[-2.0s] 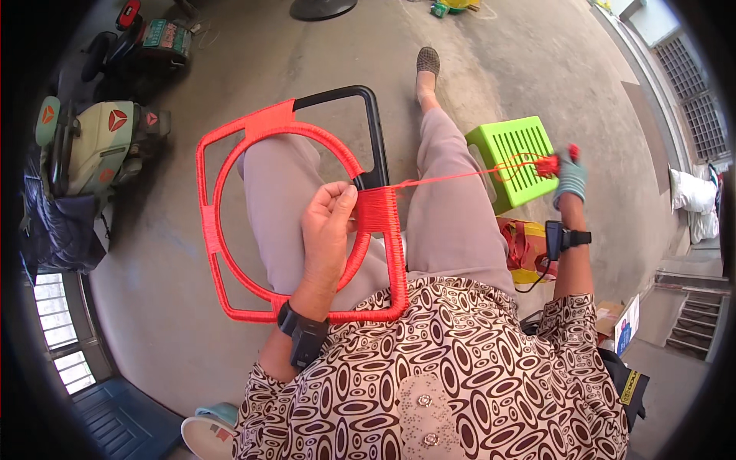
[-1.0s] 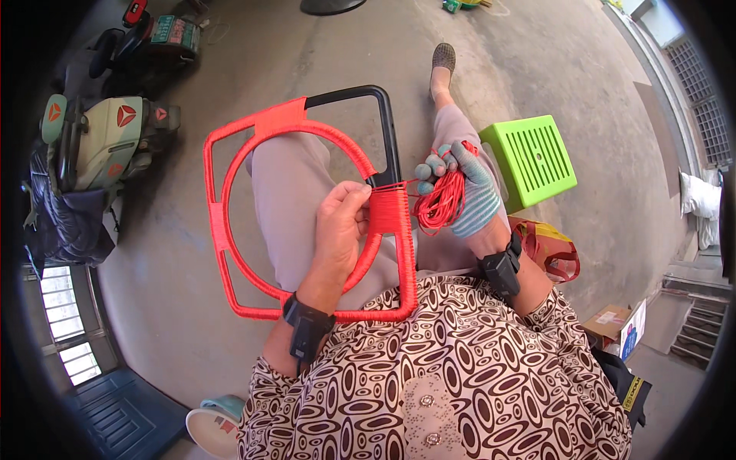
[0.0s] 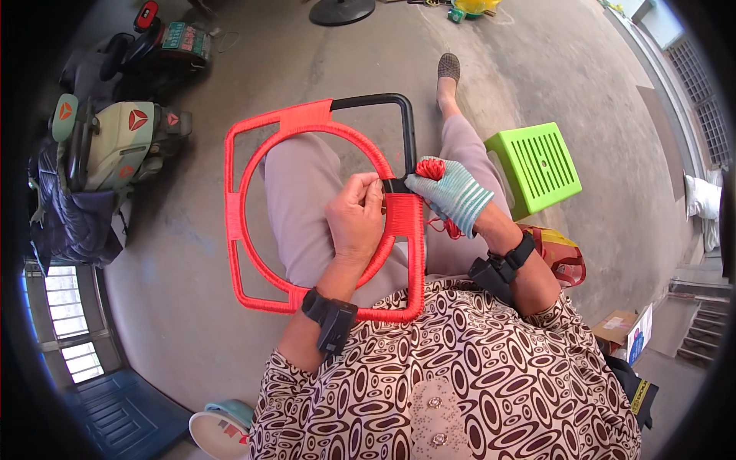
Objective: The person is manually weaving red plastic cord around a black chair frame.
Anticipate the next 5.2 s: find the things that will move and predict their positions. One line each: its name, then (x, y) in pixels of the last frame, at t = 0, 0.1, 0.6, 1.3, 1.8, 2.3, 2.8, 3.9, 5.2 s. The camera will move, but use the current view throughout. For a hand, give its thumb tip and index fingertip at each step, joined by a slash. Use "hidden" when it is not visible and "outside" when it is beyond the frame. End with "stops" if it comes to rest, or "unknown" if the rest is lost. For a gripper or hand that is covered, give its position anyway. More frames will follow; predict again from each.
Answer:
bundle of red plastic cord: (440, 199) (440, 199) (481, 171) (359, 183) (577, 173) (472, 205) (456, 202) (614, 219) (499, 169)
left hand: (377, 183)/(379, 181) (378, 183)/(382, 183) (379, 196)/(389, 204) (372, 202)/(375, 193) (366, 194)/(371, 184) (373, 197)/(375, 192) (381, 198)/(379, 193) (374, 192)/(382, 198) (360, 195)/(356, 187)
right hand: (408, 178)/(420, 194) (410, 179)/(419, 193) (468, 157)/(474, 150) (417, 182)/(408, 186) (602, 174)/(588, 158) (463, 183)/(453, 180) (436, 176)/(436, 187) (625, 201)/(614, 200) (506, 159)/(512, 152)

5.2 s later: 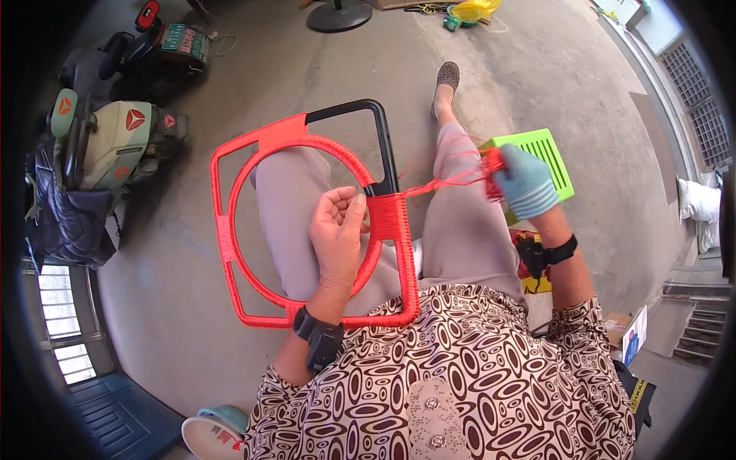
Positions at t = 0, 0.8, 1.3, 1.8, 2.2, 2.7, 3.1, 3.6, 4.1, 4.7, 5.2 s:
bundle of red plastic cord: (493, 175) (446, 218) (453, 202) (473, 189) (374, 179) (356, 170) (373, 188) (400, 182) hidden hidden (415, 203)
left hand: (356, 198)/(352, 191) (351, 194)/(355, 185) (393, 210)/(398, 204) (368, 196)/(373, 197) (351, 191)/(360, 183) (362, 197)/(364, 188) (362, 195)/(369, 188) (368, 195)/(372, 194) stops
right hand: (500, 165)/(506, 158) (440, 186)/(437, 201) (469, 153)/(467, 174) (454, 169)/(459, 173) (391, 184)/(381, 166) (402, 189)/(392, 184) (415, 185)/(411, 184) (470, 143)/(460, 135) (407, 191)/(402, 184) (415, 179)/(411, 181) (450, 165)/(448, 157)

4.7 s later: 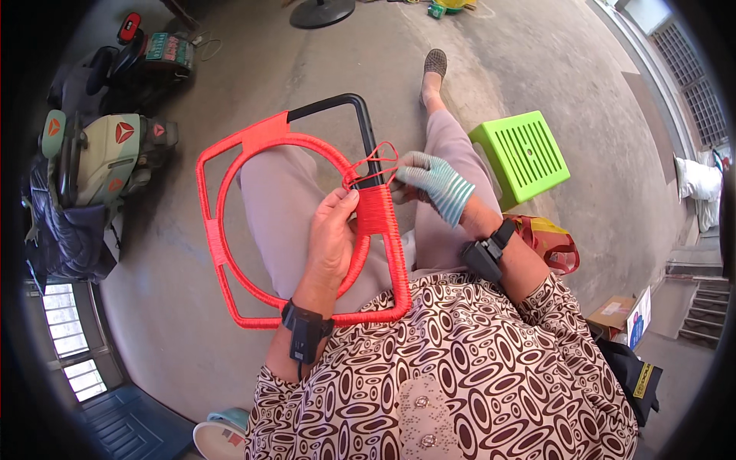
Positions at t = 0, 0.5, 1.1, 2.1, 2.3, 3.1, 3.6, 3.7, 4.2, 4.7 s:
bundle of red plastic cord: hidden (400, 194) (416, 172) (553, 139) (588, 174) (475, 186) (540, 186) (533, 182) (418, 189) (431, 233)
right hand: (399, 170)/(396, 173) (434, 154)/(432, 145) (430, 158)/(426, 150) (564, 132)/(559, 133) (597, 152)/(594, 154) (450, 156)/(441, 162) (525, 156)/(525, 168) (515, 153)/(512, 157) (393, 194)/(407, 202) (429, 238)/(422, 218)

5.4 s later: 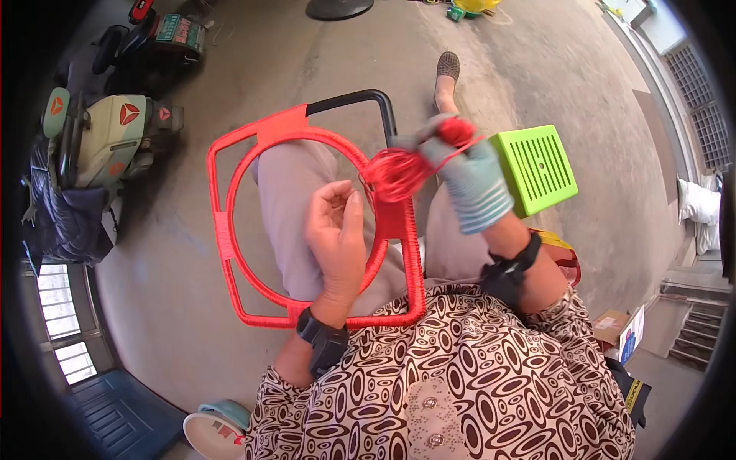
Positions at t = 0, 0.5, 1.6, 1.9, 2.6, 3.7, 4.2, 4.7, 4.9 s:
bundle of red plastic cord: (408, 167) (572, 194) (441, 199) (431, 201) (360, 205) (585, 188) (449, 195) (482, 199) (439, 250)
left hand: (355, 194)/(350, 185) (359, 197)/(362, 196) (366, 191)/(371, 194) (369, 196)/(374, 200) (327, 185)/(349, 171) (358, 196)/(363, 187) (363, 195)/(367, 190) (363, 192)/(372, 193) (360, 197)/(366, 193)
right hand: (421, 149)/(423, 130) (564, 181)/(568, 179) (426, 154)/(431, 172) (407, 171)/(415, 188) (385, 191)/(363, 171) (602, 166)/(590, 153) (428, 171)/(429, 183) (460, 179)/(456, 173) (445, 266)/(431, 249)

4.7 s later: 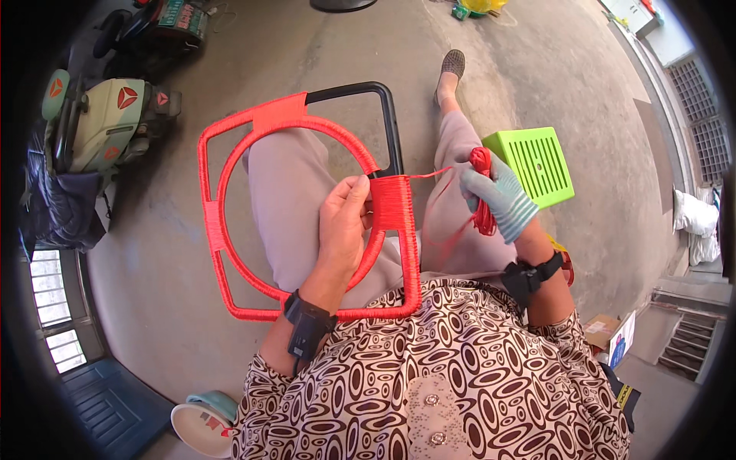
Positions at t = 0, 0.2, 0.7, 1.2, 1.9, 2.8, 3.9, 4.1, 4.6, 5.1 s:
bundle of red plastic cord: (483, 193) (437, 243) (354, 180) (416, 189) (465, 188) (430, 198) (427, 205) (414, 200) (424, 205) (419, 201)
left hand: (363, 180)/(372, 182) (359, 185)/(366, 181) (343, 182)/(339, 170) (352, 182)/(352, 173) (357, 177)/(362, 179) (364, 180)/(379, 181) (198, 331)/(318, 286) (434, 385)/(525, 328) outside unknown
right hand: (462, 171)/(458, 166) (442, 259)/(429, 241) (461, 118)/(448, 109) (446, 174)/(450, 162) (447, 154)/(433, 149) (400, 168)/(410, 185) (398, 181)/(397, 191) (387, 176)/(389, 190) (395, 183)/(396, 198) (390, 174)/(393, 190)

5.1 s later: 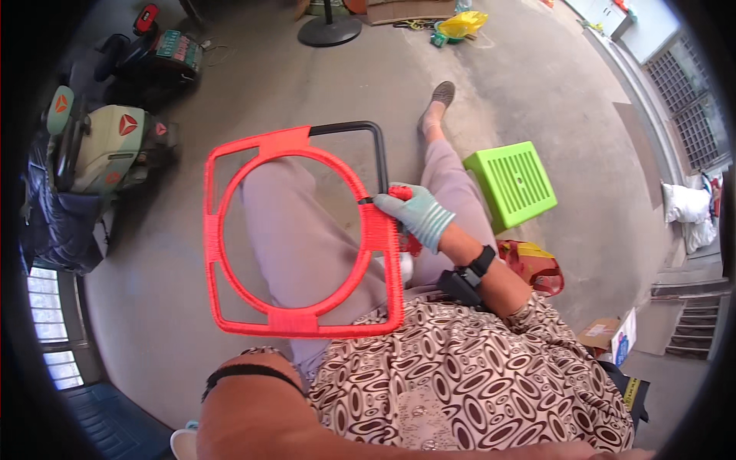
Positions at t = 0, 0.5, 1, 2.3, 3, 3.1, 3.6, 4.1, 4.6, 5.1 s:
black chair frame partly wrapped in red cord: (298, 230) (298, 228) (294, 231) (286, 233) (295, 233) (301, 229) (314, 220) (310, 223) stops
bundle of red plastic cord: (405, 222) (402, 219) (402, 221) (394, 222) (520, 211) (538, 212) (525, 169) (373, 189) (342, 198) (337, 201)
left hand: outside outside (315, 204)/(319, 199) (327, 212)/(331, 213) (352, 208)/(359, 212) (363, 210)/(370, 214) (367, 203)/(379, 206) (353, 207)/(356, 200) (360, 211)/(364, 198) (352, 212)/(359, 205)
right hand: (376, 199)/(380, 213) (373, 198)/(377, 212) (372, 202)/(375, 212) (362, 206)/(372, 215) (536, 175)/(517, 179) (556, 182)/(538, 182) (522, 153)/(525, 146) (437, 179)/(433, 173) (397, 206)/(388, 204) (422, 178)/(415, 177)

